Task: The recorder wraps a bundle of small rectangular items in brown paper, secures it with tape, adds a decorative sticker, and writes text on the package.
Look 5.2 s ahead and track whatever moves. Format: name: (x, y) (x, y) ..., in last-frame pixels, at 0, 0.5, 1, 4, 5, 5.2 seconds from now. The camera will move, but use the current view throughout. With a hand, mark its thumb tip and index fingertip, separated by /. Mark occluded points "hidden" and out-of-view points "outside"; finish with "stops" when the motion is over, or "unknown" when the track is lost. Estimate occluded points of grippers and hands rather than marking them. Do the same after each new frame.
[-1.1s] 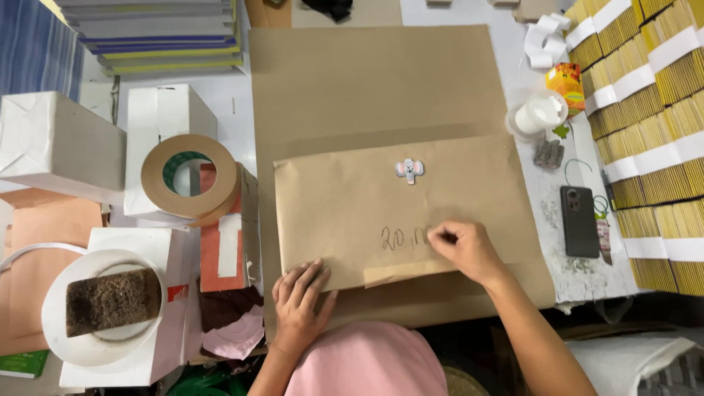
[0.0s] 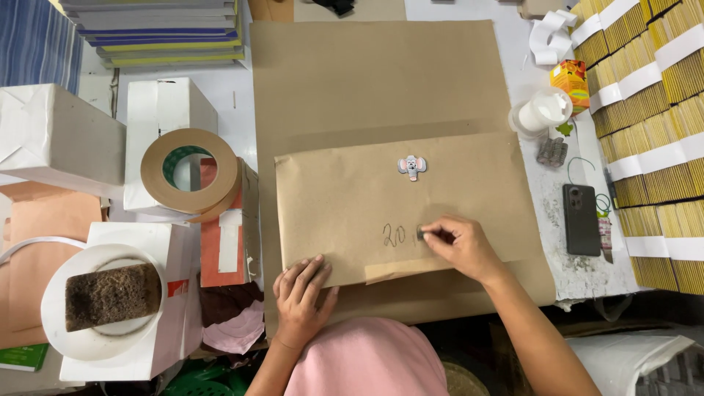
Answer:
small black crayon: (422, 234) (454, 237) (458, 230) (557, 174) (300, 159) (324, 165)
right hand: (426, 237)/(423, 231) (460, 233)/(457, 232) (466, 227)/(463, 223) (566, 174)/(559, 171) (305, 167)/(307, 164) (328, 171)/(330, 168)

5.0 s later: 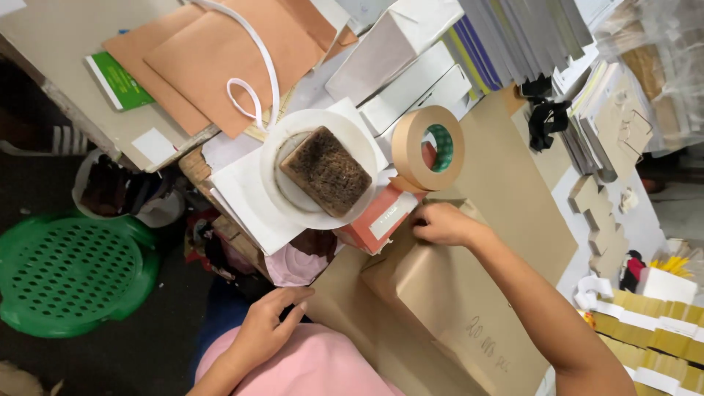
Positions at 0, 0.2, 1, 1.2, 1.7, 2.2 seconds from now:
small black crayon: (419, 222) (421, 242) (423, 242) (422, 240) (430, 235) (431, 236)
left hand: (302, 308)/(309, 292) (313, 310)/(322, 292) (308, 304)/(316, 286) (308, 300)/(315, 284) (305, 296)/(311, 281) (319, 311)/(326, 294)
right hand: (418, 233)/(415, 228) (421, 250)/(419, 247) (420, 251)/(419, 250) (423, 247)/(419, 242) (423, 245)/(415, 236) (424, 245)/(421, 240)

